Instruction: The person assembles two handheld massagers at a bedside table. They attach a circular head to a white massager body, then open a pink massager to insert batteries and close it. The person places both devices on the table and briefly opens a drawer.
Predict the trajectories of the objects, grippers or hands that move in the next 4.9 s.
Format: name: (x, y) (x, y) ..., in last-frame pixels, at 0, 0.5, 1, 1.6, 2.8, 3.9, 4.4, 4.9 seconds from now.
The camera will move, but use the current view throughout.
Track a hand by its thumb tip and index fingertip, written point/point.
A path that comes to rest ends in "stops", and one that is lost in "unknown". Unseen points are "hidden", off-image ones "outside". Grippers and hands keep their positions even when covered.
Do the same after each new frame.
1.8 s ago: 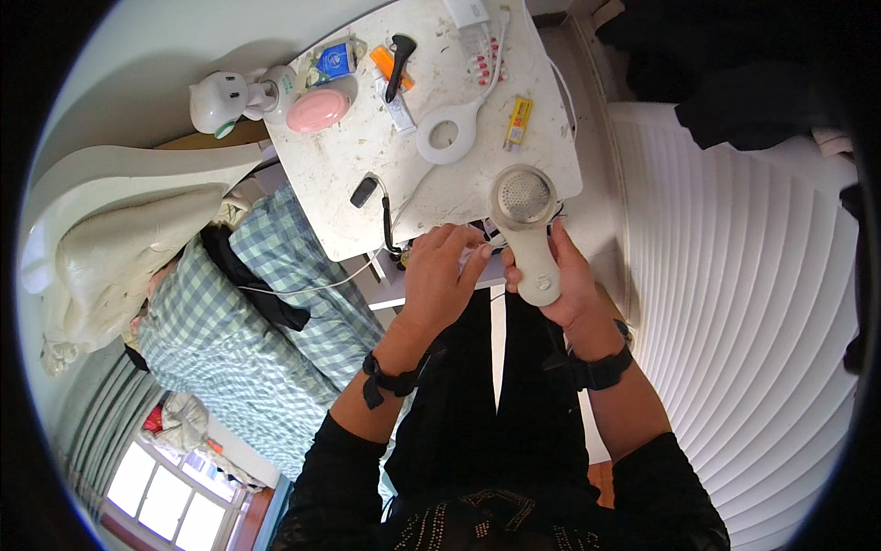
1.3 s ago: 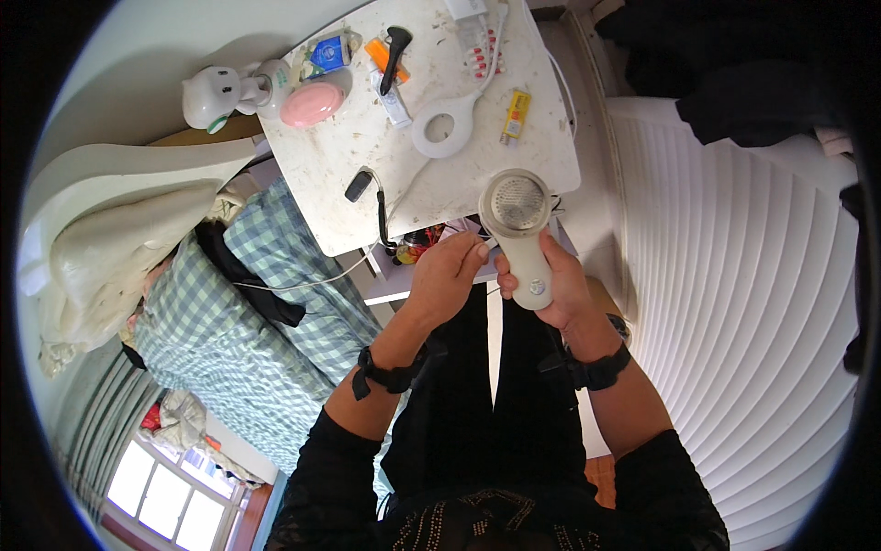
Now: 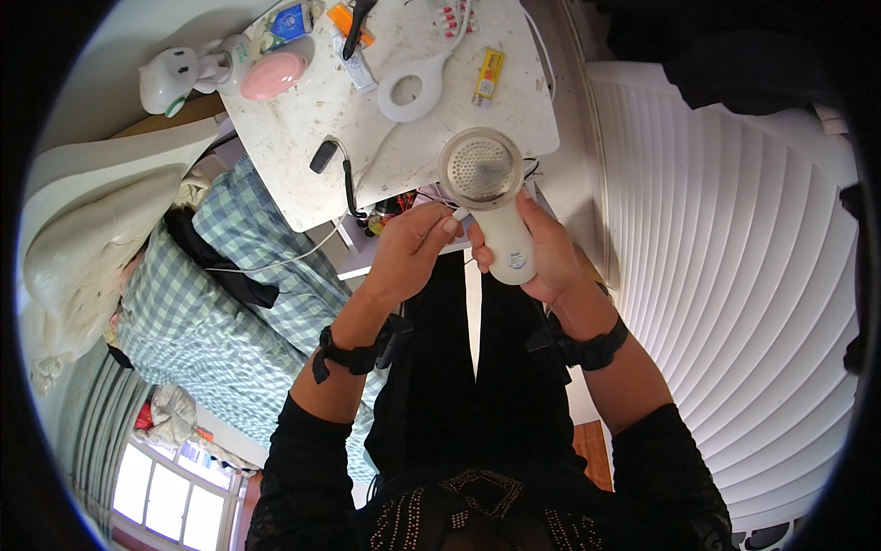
white lint remover: (491, 198) (489, 197) (460, 191) (489, 200) (490, 205) (601, 462) outside outside
white charging cable: (458, 215) (457, 214) (515, 180) (580, 144) (581, 144) (747, 352) (803, 449) (805, 455)
left hand: (452, 223)/(454, 230) (449, 219)/(453, 225) (409, 212)/(416, 204) (415, 225)/(422, 218) (423, 235)/(431, 227) (514, 487)/(523, 461) outside outside
right hand: (525, 186)/(478, 204) (523, 185)/(477, 205) (498, 218)/(504, 185) (492, 238)/(524, 180) (496, 242)/(525, 188) (541, 475)/(698, 457) outside unknown

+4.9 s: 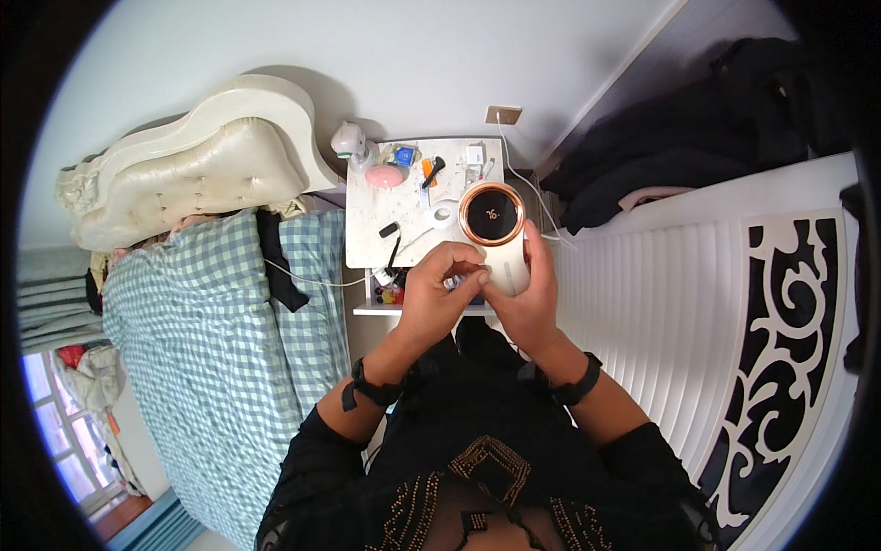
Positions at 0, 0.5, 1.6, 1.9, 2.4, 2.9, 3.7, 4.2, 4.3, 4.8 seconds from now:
white lint remover: (497, 234) (489, 229) (529, 245) (540, 247) (520, 264) (505, 256) (506, 254) (507, 252) (502, 254) (504, 262)
white charging cable: (557, 238) (545, 239) (481, 252) (494, 258) (487, 271) (464, 264) (460, 269) (470, 269) (467, 271) (468, 277)
left hand: (481, 278)/(477, 262) (471, 267)/(466, 252) (518, 300)/(521, 288) (477, 274)/(474, 259) (483, 280)/(479, 274) (457, 271)/(454, 261) (443, 276)/(445, 270) (452, 285)/(455, 279) (452, 287)/(456, 281) (453, 292)/(456, 286)
right hand: (481, 277)/(522, 221) (471, 292)/(511, 220) (523, 279)/(518, 250) (538, 271)/(516, 258) (518, 282)/(499, 277) (535, 253)/(496, 261) unknown

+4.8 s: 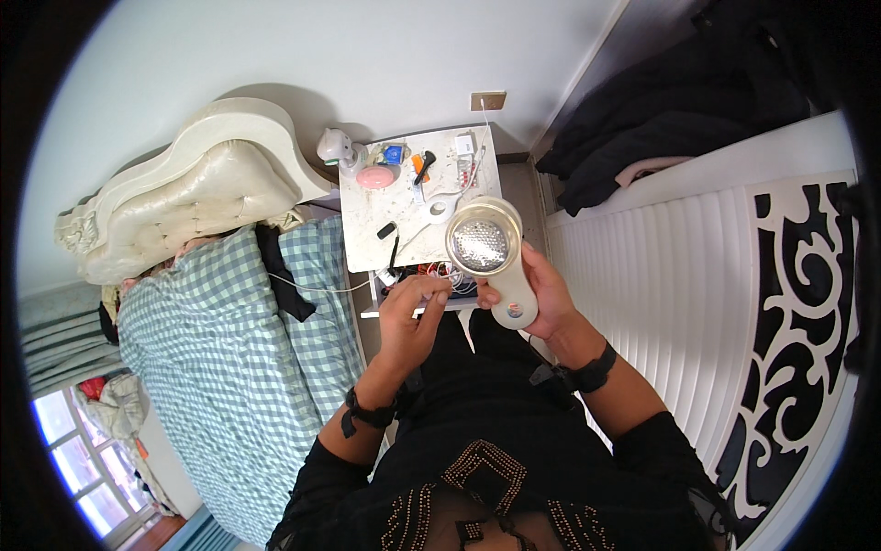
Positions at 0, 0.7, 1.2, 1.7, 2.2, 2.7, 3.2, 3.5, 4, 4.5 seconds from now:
white lint remover: (493, 256) (497, 253) (503, 243) (505, 241) (511, 241) (511, 241) (566, 215) (564, 223) (559, 264) (541, 290)
white charging cable: (457, 275) (459, 271) (465, 259) (466, 257) (470, 255) (472, 255) (504, 223) (504, 232) (504, 270) (494, 292)
left hand: (443, 292)/(445, 286) (443, 296)/(444, 292) (442, 294)/(445, 287) (442, 292)/(444, 285) (445, 291)/(446, 285) (446, 291)/(449, 284) (395, 286)/(396, 280) (401, 322)/(398, 319) (417, 326)/(415, 316) (422, 314)/(422, 307)
right hand: (522, 241)/(482, 250) (524, 239)/(488, 248) (527, 236)/(492, 237) (529, 233)/(493, 234) (532, 239)/(496, 234) (533, 238)/(495, 235) (582, 221)/(551, 210) (579, 230)/(550, 221) (567, 274)/(545, 262) (551, 299)/(526, 295)

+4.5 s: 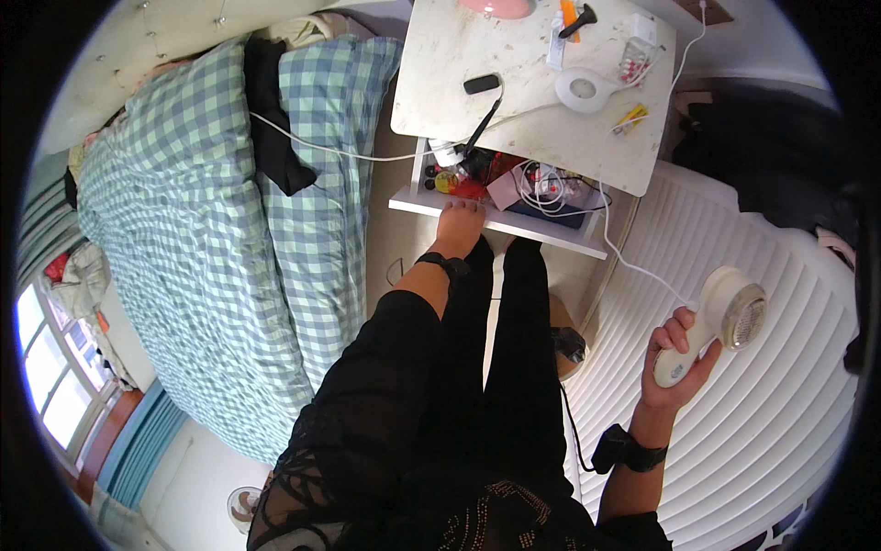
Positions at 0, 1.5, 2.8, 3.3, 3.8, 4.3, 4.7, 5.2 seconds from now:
white lint remover: (717, 320) (655, 273) (651, 215) (667, 132) (648, 114) (622, 122) stops
pink lint remover: hidden hidden hidden hidden hidden (511, 205) (536, 234) (553, 237)
white-rimmed metal mesh cap: hidden hidden hidden hidden hidden hidden (492, 219) (509, 216)
white nightstand drawer: (496, 225) (459, 247) (478, 244) (471, 236) stops
white charging cable: (644, 271) (515, 247) (518, 211) (593, 179) (610, 148) (572, 136) stops
left hand: (476, 220)/(477, 209) (494, 241)/(493, 238) (498, 239)/(497, 237) (511, 184)/(498, 165) (498, 139)/(500, 114) (519, 245)/(538, 225) (512, 213)/(503, 215) (540, 258)/(503, 215)
right hand: (720, 337)/(698, 313) (699, 282)/(676, 267) (700, 224)/(670, 208) (688, 140)/(659, 128) (667, 116)/(651, 116) (670, 172)/(669, 160) (536, 268)/(550, 202) (576, 247)/(556, 211)

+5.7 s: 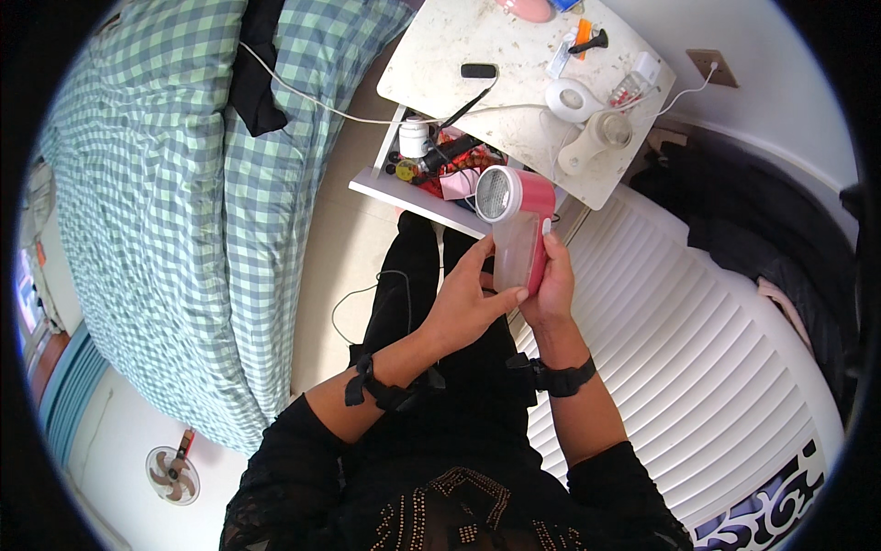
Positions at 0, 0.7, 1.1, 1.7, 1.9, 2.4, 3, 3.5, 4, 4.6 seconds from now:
pink lint remover: (522, 227) (521, 231) (531, 240) (521, 251) (517, 245) (521, 237) (518, 237) (539, 239) (536, 243) (531, 239)
white-rimmed metal mesh cap: (497, 194) (498, 197) (519, 209) (504, 226) (490, 219) (498, 216) (487, 222) (480, 231) (479, 225) (501, 220)
left hand: (521, 295)/(498, 240) (520, 299)/(497, 243) (504, 272)/(470, 199) (515, 251)/(496, 195) (508, 229)/(478, 201) (500, 248)/(512, 190) (487, 190)/(495, 228) (475, 187)/(519, 231) (475, 203)/(496, 202) (508, 252)/(492, 192)
right hand: (545, 234)/(520, 212) (550, 226)/(520, 219) (564, 231)/(524, 220) (546, 243)/(511, 238) (543, 241)/(515, 227) (547, 234)/(521, 217) (538, 238)/(524, 215) (570, 228)/(524, 220) (568, 233)/(526, 223) (559, 234)/(528, 218)

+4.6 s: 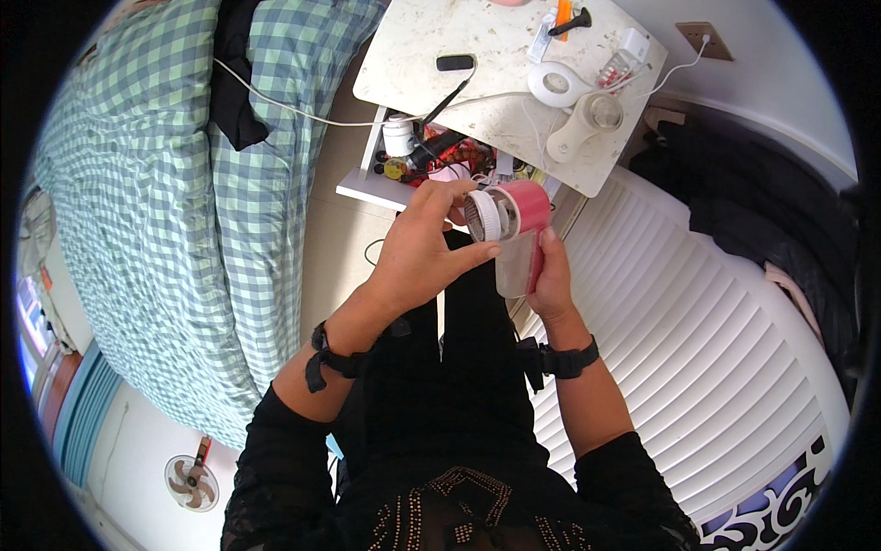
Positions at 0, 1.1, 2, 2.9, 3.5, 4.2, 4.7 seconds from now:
pink lint remover: (519, 234) (511, 244) (504, 239) (501, 216) (486, 214) (490, 206) (499, 198)
white-rimmed metal mesh cap: (482, 218) (492, 204) (474, 199) (486, 180) (473, 176) (473, 162) (469, 156)
left hand: (492, 251)/(472, 189) (485, 248)/(519, 209) (485, 210)/(472, 181) (486, 230)/(481, 222) (446, 213)/(473, 206) (450, 219)/(473, 200) (461, 227)/(468, 197)
right hand: (548, 227)/(516, 212) (543, 222)/(501, 226) (529, 220)/(494, 221) (516, 214)/(499, 211) (520, 209)/(500, 201) (510, 205)/(502, 185) (521, 208)/(503, 183)

